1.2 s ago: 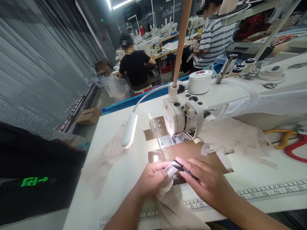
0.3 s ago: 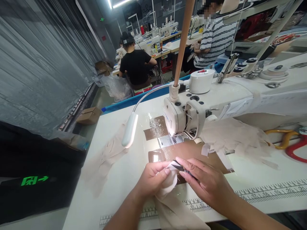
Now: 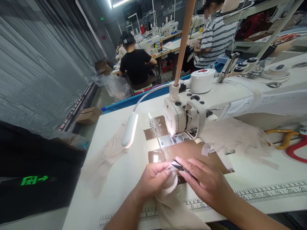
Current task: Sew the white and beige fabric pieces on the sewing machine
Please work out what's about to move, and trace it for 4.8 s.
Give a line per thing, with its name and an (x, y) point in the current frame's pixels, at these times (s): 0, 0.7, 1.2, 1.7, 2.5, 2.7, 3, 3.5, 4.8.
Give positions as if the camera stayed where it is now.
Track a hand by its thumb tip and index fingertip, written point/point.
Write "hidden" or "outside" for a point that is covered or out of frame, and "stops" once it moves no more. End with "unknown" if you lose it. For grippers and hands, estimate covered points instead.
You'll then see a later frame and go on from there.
left hand: (173, 170)/(181, 168) (173, 169)/(181, 169) (173, 169)/(179, 170) (174, 169)/(181, 166) (175, 169)/(182, 170) (175, 170)/(177, 180) (175, 170)/(171, 185) (176, 171)/(177, 182) (176, 174)/(179, 181)
right hand: (185, 170)/(177, 158) (185, 169)/(178, 157) (188, 170)/(177, 159) (187, 169)/(176, 159) (186, 170)/(176, 159) (185, 170)/(175, 159) (184, 171)/(173, 160) (177, 169)/(178, 169) (185, 165)/(182, 167)

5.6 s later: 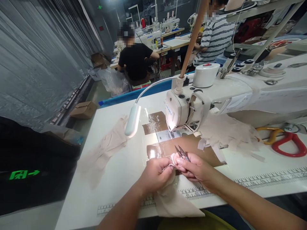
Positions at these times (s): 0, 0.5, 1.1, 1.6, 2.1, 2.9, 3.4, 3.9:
black thread snips: (184, 155) (192, 163) (183, 163) (178, 169) (207, 148) (216, 147) stops
white and beige fabric piece: (169, 193) (170, 193) (170, 194) (170, 193) (170, 193) (175, 182) (164, 169) (157, 164)
left hand: (172, 167)/(174, 176) (173, 167)/(173, 175) (174, 173)/(171, 164) (175, 169)/(172, 169) (176, 171)/(174, 170) (164, 169)/(168, 178) (142, 161)/(148, 162) (136, 191)/(142, 179)
right hand: (174, 159)/(183, 168) (179, 164)/(180, 168) (174, 162)/(177, 170) (184, 161)/(181, 164) (206, 149)/(207, 146) (196, 166)/(200, 177) (200, 166)/(213, 177) (221, 184)/(215, 185)

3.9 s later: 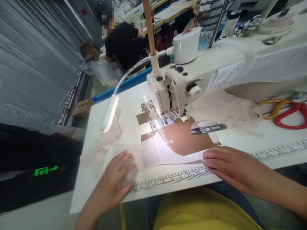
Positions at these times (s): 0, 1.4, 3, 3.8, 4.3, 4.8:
black thread snips: (208, 129) (208, 129) (219, 129) (197, 168) (202, 149) (205, 133)
left hand: (131, 179)/(136, 168) (166, 175)/(169, 162) (178, 166)/(180, 170) (179, 168)/(181, 170) (179, 168)/(181, 171) (199, 226)/(176, 210)
right hand: (211, 165)/(206, 167) (183, 163)/(183, 167) (224, 134)/(215, 126) (200, 170)/(189, 162) unknown

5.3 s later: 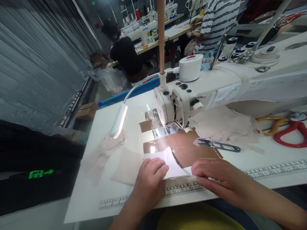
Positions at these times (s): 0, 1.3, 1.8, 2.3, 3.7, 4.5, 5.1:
white and beige fabric piece: (151, 163) (160, 138) (162, 137) (162, 136) stops
left hand: (164, 176)/(171, 168) (162, 132)/(162, 125) (165, 132)/(167, 132) (166, 132)/(167, 130) (161, 138)/(166, 135) (173, 147)/(178, 143) (172, 147)/(174, 140)
right hand: (197, 177)/(202, 185) (176, 144)/(173, 143) (179, 143)/(176, 144) (178, 142)/(173, 141) (188, 150)/(184, 154) (188, 150)/(181, 152) (187, 147)/(177, 147)

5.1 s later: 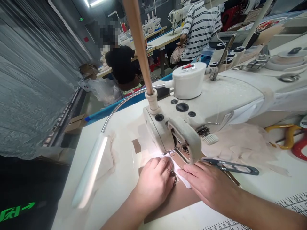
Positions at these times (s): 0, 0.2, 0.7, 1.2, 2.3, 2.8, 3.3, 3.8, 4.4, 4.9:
white and beige fabric piece: (159, 155) (159, 154) (158, 152) (157, 150) (155, 149) (153, 145) (153, 145) (153, 143) (152, 141) (147, 137)
left hand: (174, 175)/(175, 164) (174, 175)/(173, 163) (173, 175)/(173, 163) (172, 173)/(171, 166) (170, 174)/(172, 165) (169, 171)/(170, 157) (172, 176)/(172, 162) (170, 173)/(170, 159) (168, 171)/(169, 155) (162, 165)/(161, 149)
right hand: (193, 175)/(180, 174) (193, 176)/(179, 175) (191, 174)/(178, 173) (190, 174)/(176, 172) (187, 173)/(175, 171) (184, 168)/(172, 167) (183, 167)/(174, 167) (184, 165)/(172, 163) (184, 166)/(171, 162) (184, 166)/(171, 161)

